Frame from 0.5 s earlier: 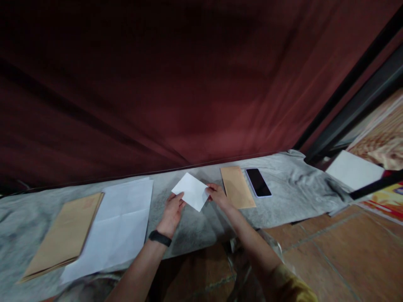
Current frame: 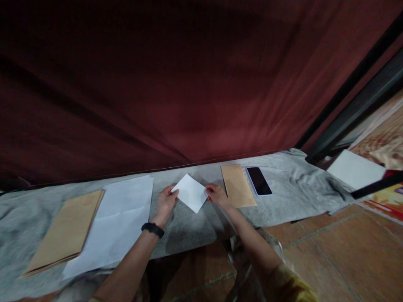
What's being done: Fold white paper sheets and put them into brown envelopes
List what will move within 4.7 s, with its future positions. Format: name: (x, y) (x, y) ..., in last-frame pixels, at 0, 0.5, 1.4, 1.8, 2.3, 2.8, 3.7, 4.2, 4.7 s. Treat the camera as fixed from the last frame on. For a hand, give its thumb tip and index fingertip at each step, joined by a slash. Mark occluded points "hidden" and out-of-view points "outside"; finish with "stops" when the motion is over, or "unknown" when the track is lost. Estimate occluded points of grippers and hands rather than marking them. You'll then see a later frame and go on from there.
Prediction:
small folded white paper: (190, 192) (193, 193) (194, 196) (196, 196) (196, 196) (194, 197) (195, 198) (193, 196) (186, 199)
left hand: (180, 190)/(179, 189) (183, 199)/(179, 198) (189, 200)/(190, 194) (195, 202)/(189, 190) (194, 203)/(186, 191) (192, 207)/(185, 194) (187, 211)/(181, 198) (187, 204)/(183, 195) (183, 200)/(187, 200)
right hand: (206, 192)/(202, 192) (209, 186)/(207, 178) (197, 202)/(198, 190) (200, 199)/(202, 188) (201, 199)/(204, 187) (201, 199)/(203, 187) (211, 199)/(210, 196) (207, 199)/(205, 200) (195, 219)/(192, 210)

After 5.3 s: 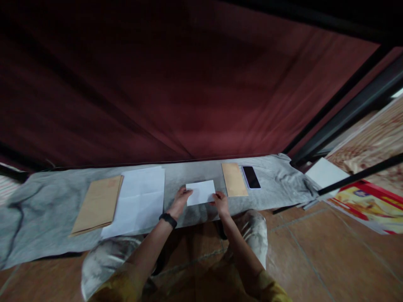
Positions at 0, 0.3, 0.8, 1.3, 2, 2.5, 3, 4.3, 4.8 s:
left hand: (194, 192)/(192, 192) (192, 199)/(192, 195) (191, 200)/(191, 195) (201, 196)/(198, 187) (197, 201)/(193, 189) (192, 202)/(194, 190) (196, 201)/(196, 191) (202, 200)/(202, 190) (196, 189)/(197, 190)
right hand: (213, 193)/(212, 195) (216, 194)/(214, 193) (205, 198)/(205, 190) (205, 198)/(205, 190) (209, 199)/(213, 189) (196, 196)/(196, 187) (206, 194)/(208, 185) (211, 189)/(210, 193) (208, 192)/(209, 194)

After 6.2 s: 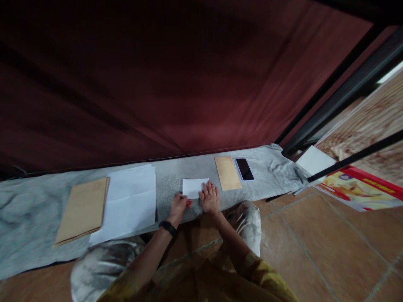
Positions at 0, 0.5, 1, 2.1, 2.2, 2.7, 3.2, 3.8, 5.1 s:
left hand: (188, 196)/(189, 195) (190, 198)/(192, 192) (196, 194)/(194, 184) (194, 195)/(190, 184) (195, 195)/(190, 184) (196, 194)/(190, 184) (196, 194)/(191, 184) (196, 209)/(198, 199) (187, 191)/(181, 182)
right hand: (202, 193)/(203, 184) (201, 194)/(203, 184) (202, 195)/(204, 185) (198, 191)/(199, 183) (199, 190)/(200, 182) (205, 194)/(207, 184) (208, 206)/(209, 195) (205, 208)/(203, 197) unknown

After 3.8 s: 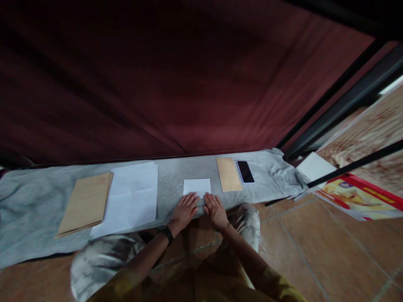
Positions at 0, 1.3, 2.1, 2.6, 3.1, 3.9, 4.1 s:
left hand: (196, 208)/(199, 199) (188, 189)/(183, 181) (188, 193)/(190, 193) (190, 195)/(190, 190) (188, 196)/(189, 194) (186, 195)/(186, 190) (197, 196)/(197, 186)

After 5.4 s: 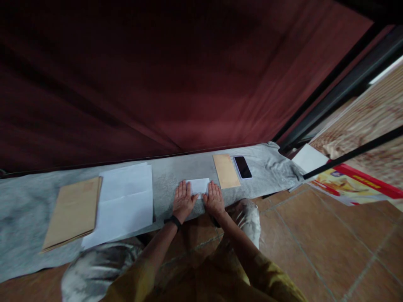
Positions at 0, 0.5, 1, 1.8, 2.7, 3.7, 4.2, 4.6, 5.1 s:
small folded white paper: (197, 188) (198, 188) (197, 188) (196, 188) (196, 188) (196, 189) (193, 179) (194, 176) (190, 169)
left hand: (196, 195)/(189, 184) (196, 195)/(188, 183) (192, 198)/(187, 186) (192, 210)/(192, 198) (189, 208)/(189, 202) (185, 188)/(182, 178) (184, 178)/(183, 176) (187, 176)/(186, 175) (182, 172)/(179, 173)
right hand: (204, 195)/(209, 184) (200, 206)/(202, 193) (202, 208)/(204, 195) (202, 207)/(204, 195) (203, 203)/(203, 194) (206, 184)/(207, 184) (202, 175)/(201, 174) (203, 174)/(203, 172) (210, 168)/(206, 170)

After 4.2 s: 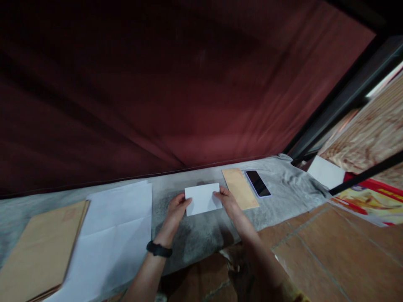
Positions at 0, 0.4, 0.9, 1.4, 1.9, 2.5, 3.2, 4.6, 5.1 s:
small folded white paper: (203, 199) (205, 196) (199, 186) (205, 186) (203, 197) (201, 197) (206, 194) (197, 200) (204, 196)
left hand: (192, 198)/(191, 196) (197, 195)/(195, 194) (191, 190)/(186, 192) (200, 194)/(196, 195) (195, 190)/(191, 194) (188, 186)/(187, 192) (201, 193)/(200, 193) unknown
right hand: (214, 194)/(212, 192) (216, 192)/(215, 190) (223, 184)/(219, 187) (214, 188)/(214, 192) (211, 190)/(214, 197) (212, 193)/(212, 195) (205, 203)/(202, 203) (205, 198)/(205, 200) (211, 194)/(212, 195)

